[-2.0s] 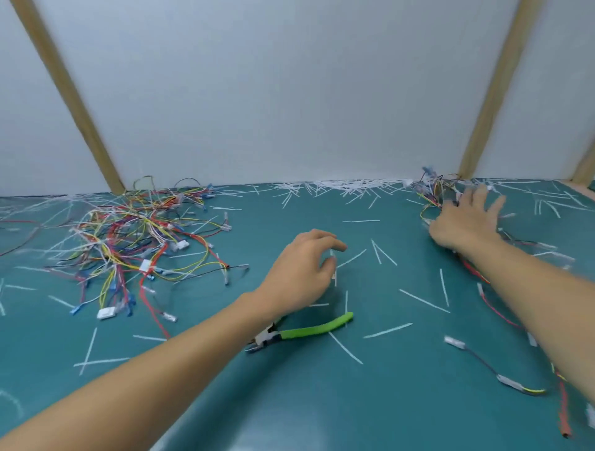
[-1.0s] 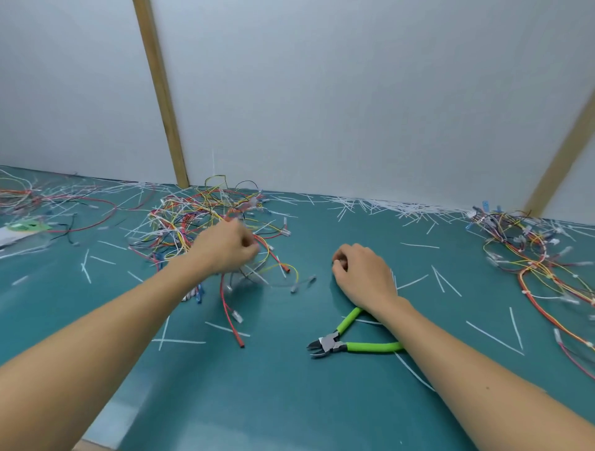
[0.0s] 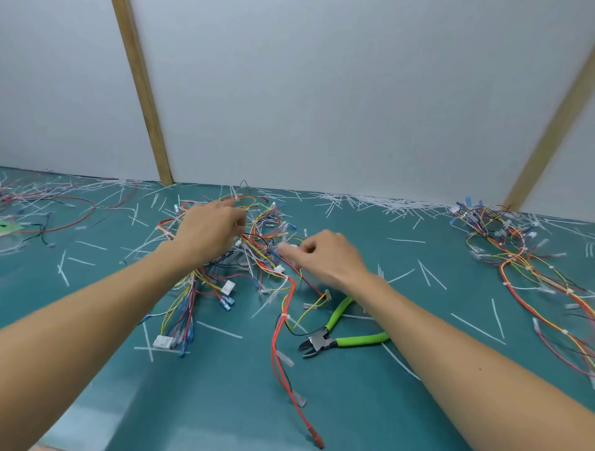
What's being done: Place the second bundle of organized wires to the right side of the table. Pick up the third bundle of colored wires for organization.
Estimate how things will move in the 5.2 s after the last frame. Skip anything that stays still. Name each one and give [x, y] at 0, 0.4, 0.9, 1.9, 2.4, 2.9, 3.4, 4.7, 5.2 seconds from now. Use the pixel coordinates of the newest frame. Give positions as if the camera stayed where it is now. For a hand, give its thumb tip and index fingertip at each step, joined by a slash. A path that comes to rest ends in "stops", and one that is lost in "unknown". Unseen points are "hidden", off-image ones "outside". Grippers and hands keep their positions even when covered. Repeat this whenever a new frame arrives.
zip-tied colored wire bundle: [277, 272] [273, 258] [378, 190] [487, 165] [443, 184] [443, 161] [405, 207] [386, 235] [385, 235]
tangled heap of colored wires: [200, 260] [200, 263] [180, 249] [202, 251] [196, 254] [182, 244] stops
left hand: [246, 226]/[242, 226] [240, 220]/[235, 217] [173, 183]/[161, 193] [238, 191]/[231, 216] [245, 204]/[229, 202] [334, 218]/[336, 232] [325, 206]/[330, 217] [344, 267]/[348, 259] [362, 281]/[360, 287]
right hand: [278, 244]/[304, 267] [272, 256]/[289, 264] [421, 177]/[414, 187] [572, 166]/[557, 164] [474, 157]/[462, 166] [478, 125]/[466, 137] [466, 209]/[467, 205] [376, 263]/[374, 264] [382, 260]/[381, 259]

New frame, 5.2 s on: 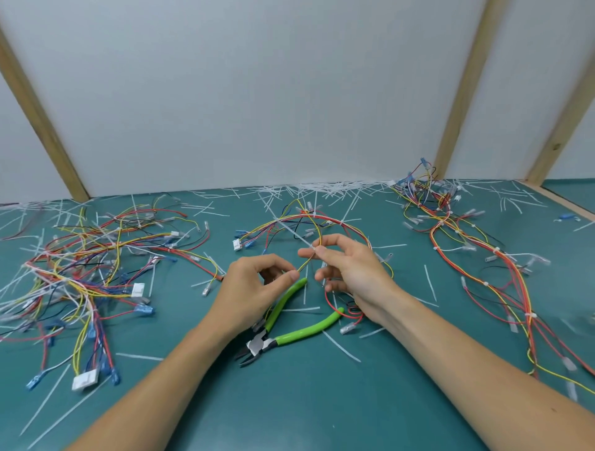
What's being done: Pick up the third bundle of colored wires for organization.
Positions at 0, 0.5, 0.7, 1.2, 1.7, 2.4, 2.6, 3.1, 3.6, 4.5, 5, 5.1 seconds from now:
zip-tied colored wire bundle: [316, 220] [316, 221] [315, 220] [315, 222] [316, 221] [312, 235] [303, 248] [298, 242] [297, 229] [303, 247] [302, 256] [301, 257]
left hand: [296, 272]/[295, 278] [278, 257]/[277, 266] [272, 256]/[272, 264] [288, 263]/[290, 272] [294, 271]/[294, 272] [280, 291]/[271, 301] [256, 270]/[262, 274] [262, 260]/[253, 237] [253, 233]/[259, 227] [274, 260]/[285, 248] [291, 260]/[290, 252] [294, 262]/[292, 253]
right hand: [314, 247]/[314, 246] [305, 254]/[306, 258] [302, 265]/[303, 266] [299, 274]/[299, 270] [302, 272]/[299, 268] [320, 251]/[327, 216] [317, 243]/[316, 230] [319, 237]/[317, 239] [321, 232]/[314, 222] [309, 251]/[309, 247] [299, 259]/[303, 254] [298, 260]/[302, 252]

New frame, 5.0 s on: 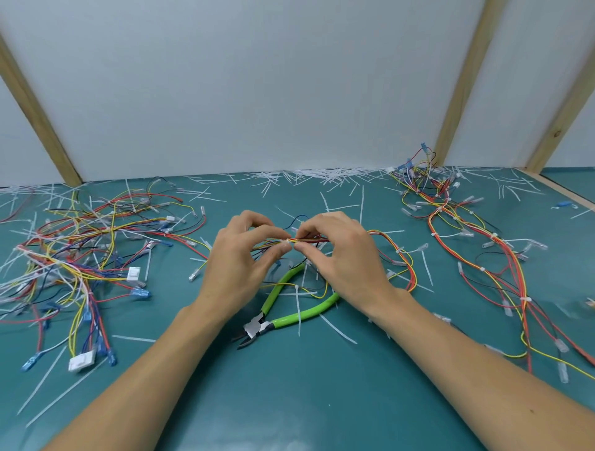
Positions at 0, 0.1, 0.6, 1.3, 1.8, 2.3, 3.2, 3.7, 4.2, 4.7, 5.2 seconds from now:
zip-tied colored wire bundle: [299, 240] [299, 241] [302, 238] [297, 226] [293, 231] [302, 224] [292, 230] [294, 224] [291, 230] stops
left hand: [289, 243]/[288, 236] [292, 245]/[289, 237] [286, 245]/[279, 249] [261, 233]/[265, 223] [252, 225]/[253, 220] [222, 209]/[236, 199] [281, 234]/[285, 229] [280, 226]/[284, 218] [281, 231]/[280, 222] [281, 238]/[278, 219] [280, 239]/[274, 229]
right hand: [296, 244]/[300, 238] [296, 244]/[300, 236] [291, 244]/[308, 216] [322, 223]/[319, 219] [307, 238]/[302, 238] [316, 227]/[312, 221] [302, 237]/[299, 231] [306, 230]/[300, 225] [306, 237]/[299, 231] [308, 232]/[301, 230] [310, 226]/[298, 222]

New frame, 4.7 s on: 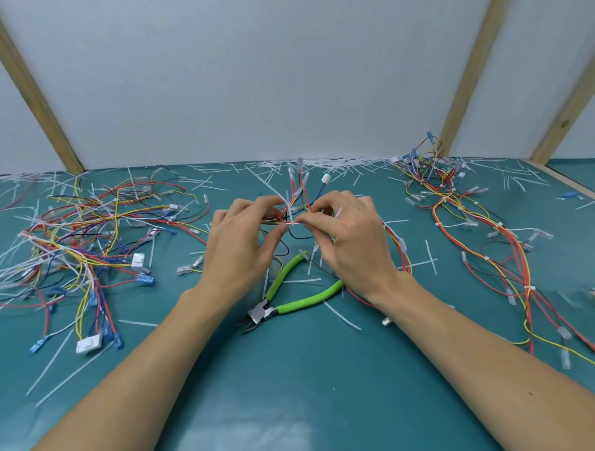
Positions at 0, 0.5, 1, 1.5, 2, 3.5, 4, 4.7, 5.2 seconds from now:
zip-tied colored wire bundle: [293, 216] [293, 215] [293, 211] [288, 203] [293, 215] [291, 222] [292, 227] [292, 223] [289, 203]
left hand: [286, 225]/[283, 206] [284, 226]/[278, 216] [289, 221]/[282, 215] [266, 207]/[264, 215] [267, 216]/[268, 216] [284, 217]/[283, 224] [286, 225]/[284, 223] [284, 225]/[293, 234] [260, 194]/[268, 192]
right hand: [312, 220]/[305, 218] [314, 214]/[303, 210] [315, 209]/[305, 205] [320, 205]/[337, 173] [320, 218]/[334, 185] [302, 220]/[301, 225] [303, 223]/[301, 233] [312, 216]/[306, 208] [322, 206]/[313, 198]

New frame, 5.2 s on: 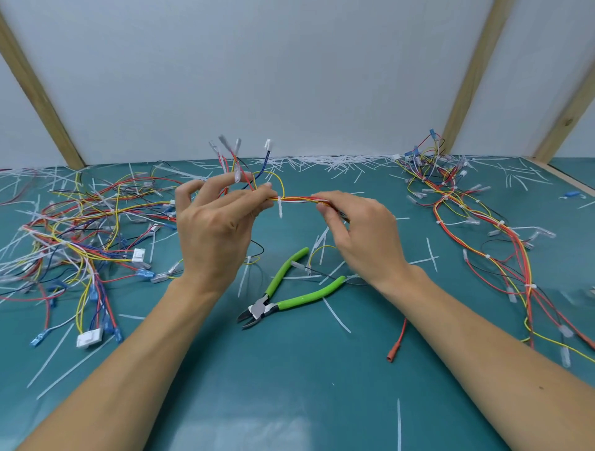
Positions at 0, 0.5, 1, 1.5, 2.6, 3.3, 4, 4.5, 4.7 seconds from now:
zip-tied colored wire bundle: [290, 199] [287, 204] [247, 214] [290, 214] [284, 200] [287, 207] [294, 219] [279, 199] [278, 198]
left hand: [261, 189]/[269, 187] [257, 206]/[256, 172] [298, 235]/[321, 216] [280, 210]/[278, 211] [264, 199]/[263, 203] [265, 203]/[265, 217] [284, 211]/[281, 209] [248, 200]/[248, 212] [242, 199]/[246, 212]
right hand: [323, 203]/[314, 194] [321, 206]/[314, 197] [312, 225]/[305, 204] [312, 242]/[294, 201] [323, 204]/[321, 206] [318, 208]/[319, 205] [310, 227]/[307, 233] [349, 210]/[330, 205] [331, 203]/[329, 201]

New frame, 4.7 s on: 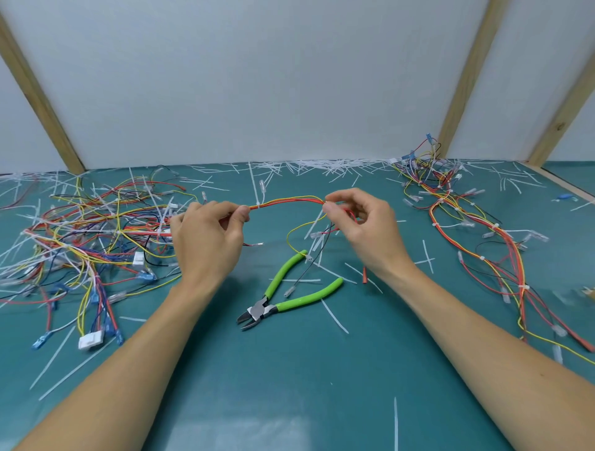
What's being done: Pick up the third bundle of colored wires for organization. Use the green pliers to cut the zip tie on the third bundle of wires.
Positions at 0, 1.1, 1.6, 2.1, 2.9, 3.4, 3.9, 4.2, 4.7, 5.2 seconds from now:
green-handled cutting pliers: [281, 298] [281, 298] [281, 298] [281, 298] [281, 298] [281, 298] [277, 298] [277, 279] [301, 231] [345, 182]
zip-tied colored wire bundle: [277, 201] [283, 206] [283, 205] [283, 203] [278, 197] [270, 190] [278, 195] [280, 195] [266, 193] [289, 212]
left hand: [242, 202]/[245, 215] [252, 207]/[253, 220] [252, 205]/[253, 219] [252, 205]/[251, 213] [240, 201]/[242, 204] [224, 194]/[231, 194] [231, 208]/[241, 198] [231, 208]/[243, 199] [226, 204]/[237, 196] [274, 218]/[281, 209]
right hand: [329, 206]/[327, 204] [344, 188]/[332, 223] [346, 202]/[332, 222] [333, 200]/[330, 216] [350, 198]/[331, 200] [349, 207]/[348, 195] [288, 303]/[273, 270] [278, 289]/[283, 267] [307, 225]/[305, 243] [321, 208]/[333, 194]

